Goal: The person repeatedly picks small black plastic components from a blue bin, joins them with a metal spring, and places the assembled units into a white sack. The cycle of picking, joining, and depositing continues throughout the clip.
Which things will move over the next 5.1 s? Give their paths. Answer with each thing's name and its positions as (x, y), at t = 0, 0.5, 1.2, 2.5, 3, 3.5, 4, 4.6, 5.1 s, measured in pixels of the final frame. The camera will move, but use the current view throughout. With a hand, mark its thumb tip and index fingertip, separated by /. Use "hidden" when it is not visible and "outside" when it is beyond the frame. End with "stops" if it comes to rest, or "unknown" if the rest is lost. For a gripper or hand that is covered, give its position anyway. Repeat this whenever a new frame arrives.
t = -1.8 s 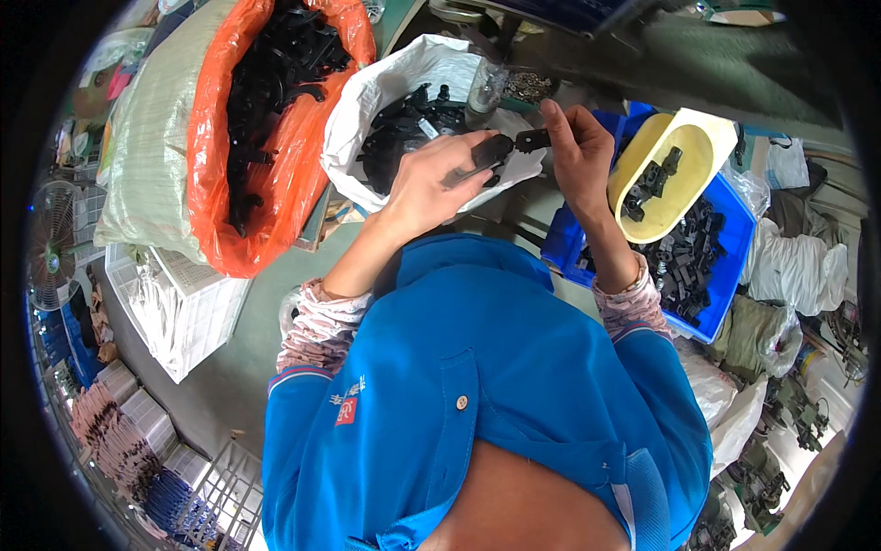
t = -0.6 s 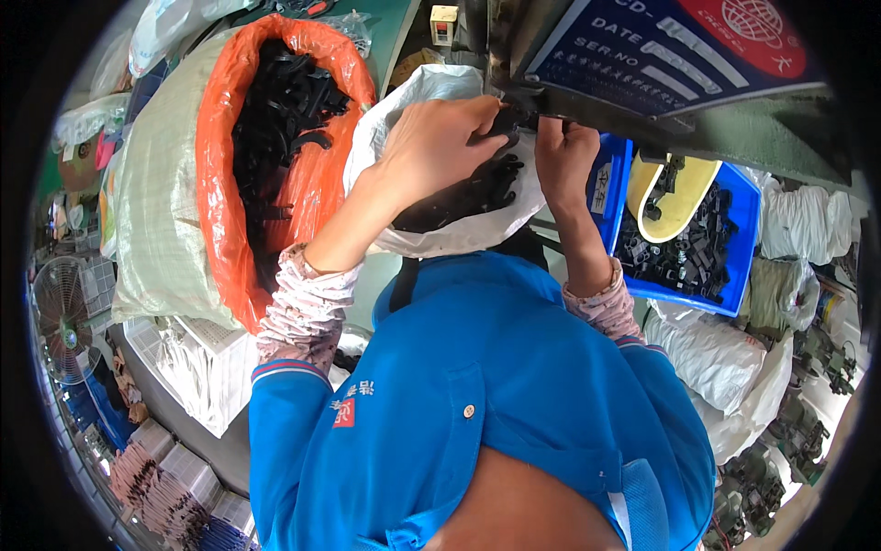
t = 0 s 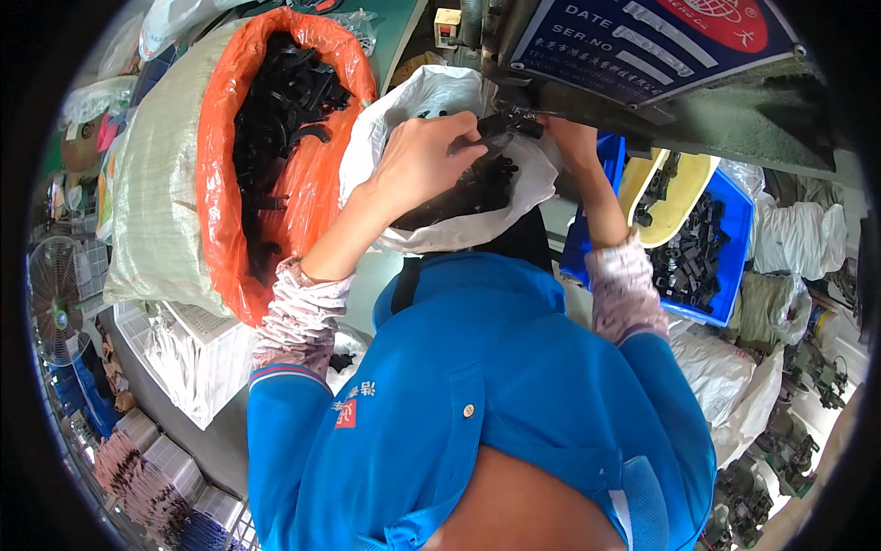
small flat black plastic piece: (529, 127) (565, 119) hidden hidden hidden hidden hidden hidden hidden
curved black plastic lever: hidden hidden (286, 156) (628, 151) (602, 152) (596, 251) (629, 260) (628, 264) (603, 239)
black rectangular plastic housing: hidden hidden hidden hidden hidden hidden (656, 266) (649, 267) (639, 249)
small metal spring: hidden hidden hidden hidden hidden (641, 255) (665, 260) (653, 266) (631, 238)
left hand: (478, 151)/(469, 136) (489, 154)/(480, 140) (289, 163)/(278, 151) (644, 178)/(626, 152) (618, 173)/(602, 154) (619, 263)/(616, 241) (643, 281)/(645, 258) (648, 278)/(647, 253) (631, 248)/(629, 240)
right hand: (537, 106)/(536, 105) (535, 104)/(538, 92) (542, 122)/(534, 115) (643, 169)/(651, 162) (671, 270)/(671, 261) (649, 260)/(648, 255) (670, 267)/(666, 262) (663, 267)/(661, 254) (650, 256)/(644, 245)

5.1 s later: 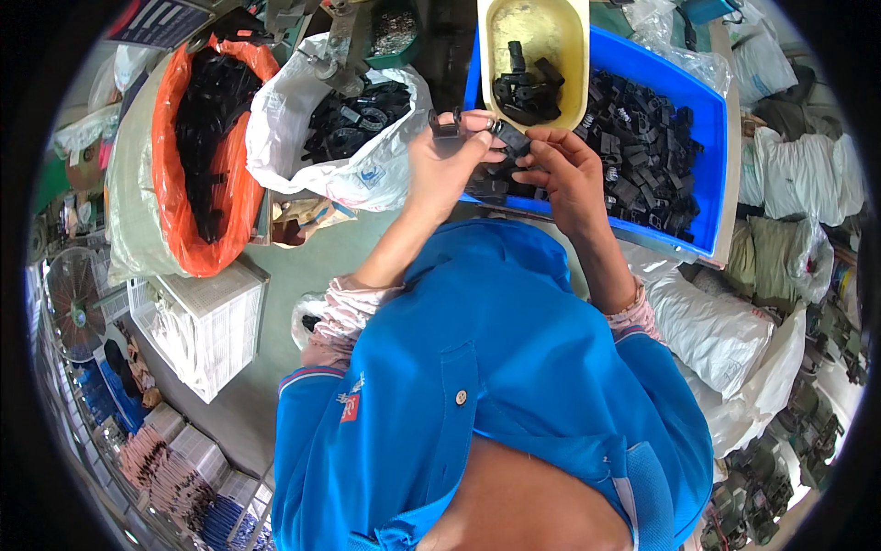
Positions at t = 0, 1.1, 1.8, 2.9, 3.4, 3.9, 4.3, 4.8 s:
curved black plastic lever: (446, 132) (455, 194) (474, 192) (481, 175) (436, 136) (371, 121) (336, 112) (305, 65)
black rectangular plastic housing: (511, 139) (546, 126) (532, 144) (504, 160) hidden hidden hidden hidden
small metal spring: (496, 128) (528, 130) (518, 159) hidden hidden hidden hidden hidden
small flat black plastic piece: hidden hidden hidden hidden hidden (422, 84) (365, 85) (344, 47)
left hand: (492, 136)/(488, 128) (485, 167)/(496, 149) (506, 188)/(511, 159) (494, 186)/(473, 181) (442, 158)/(421, 166) (381, 136)/(357, 140) (341, 128)/(322, 130) (305, 83)/(305, 51)
right hand: (533, 146)/(526, 136) (570, 122)/(559, 107) (550, 132)/(540, 122) (532, 159)/(523, 147) (518, 39)/(532, 30) (424, 52)/(440, 74) (359, 68)/(379, 81) (346, 33)/(348, 35)

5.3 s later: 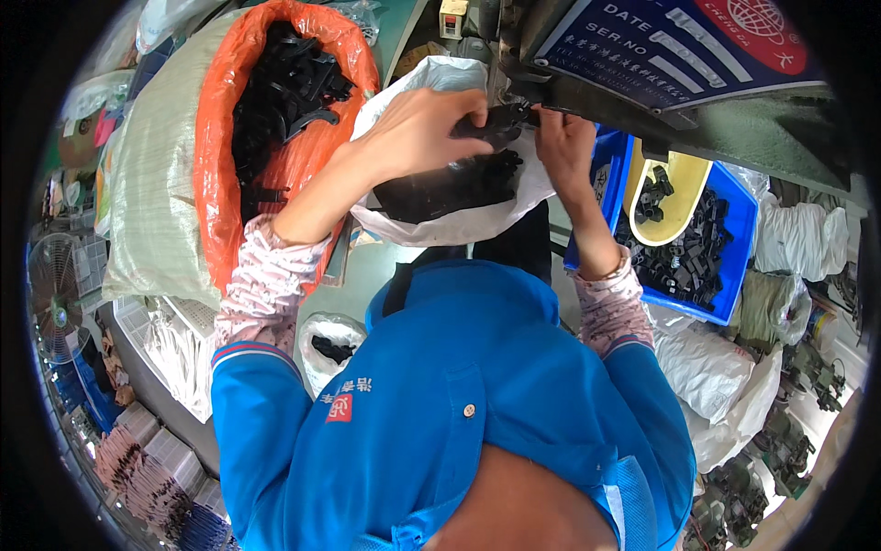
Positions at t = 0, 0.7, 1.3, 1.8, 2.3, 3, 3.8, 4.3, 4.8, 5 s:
curved black plastic lever: hidden hidden hidden hidden (246, 179) (562, 276) (596, 286) (610, 280) stops
left hand: (480, 140)/(477, 117) (486, 144)/(481, 128) (268, 112)/(254, 119) (268, 128)/(246, 137) (252, 187)/(240, 183) (582, 233)/(589, 218) (632, 260)/(625, 249) (644, 267)/(636, 257) (641, 250)/(635, 246) (640, 253)/(634, 249)
right hand: (540, 102)/(537, 105) (533, 100)/(529, 79) (556, 102)/(553, 88) (541, 116)/(534, 108) (516, 117)/(508, 110) (678, 253)/(677, 245) (660, 232)/(656, 227) (635, 228)/(630, 220) (628, 222)/(625, 213) (636, 232)/(632, 223)

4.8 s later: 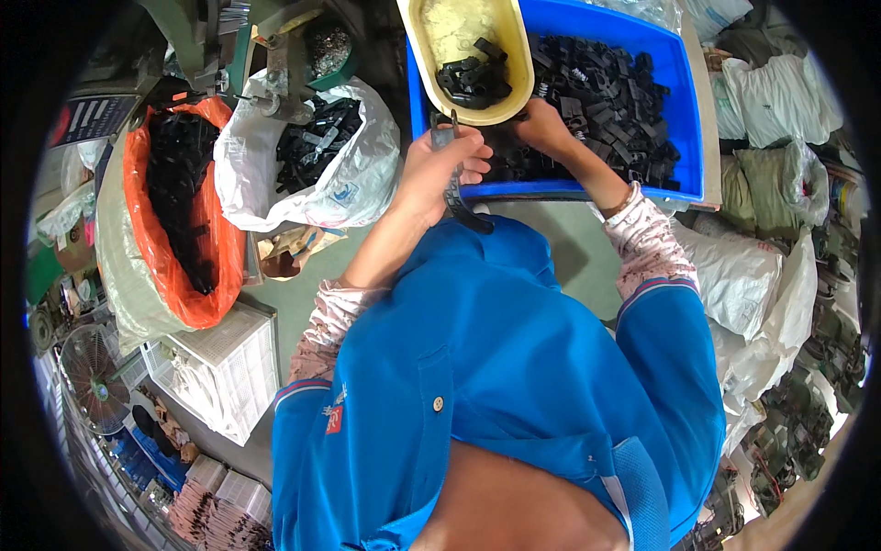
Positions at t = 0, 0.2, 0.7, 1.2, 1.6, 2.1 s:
curved black plastic lever: (453, 186) (449, 188) (481, 186) (458, 151) (473, 157) (427, 145)
black rectangular plastic housing: hidden hidden (527, 139) (486, 138) (496, 146) (475, 143)
small metal spring: hidden hidden hidden (505, 138) (485, 133) (462, 128)
left hand: (476, 138)/(476, 137) (472, 141)/(474, 141) (507, 138)/(503, 131) (493, 156)/(473, 126) (494, 160)/(482, 132) (466, 139)/(450, 127)
right hand: (506, 122)/(504, 114) (521, 128)/(515, 120) (551, 173)/(537, 163) (528, 143)/(520, 136) (509, 146)/(503, 134) (505, 145)/(492, 131)

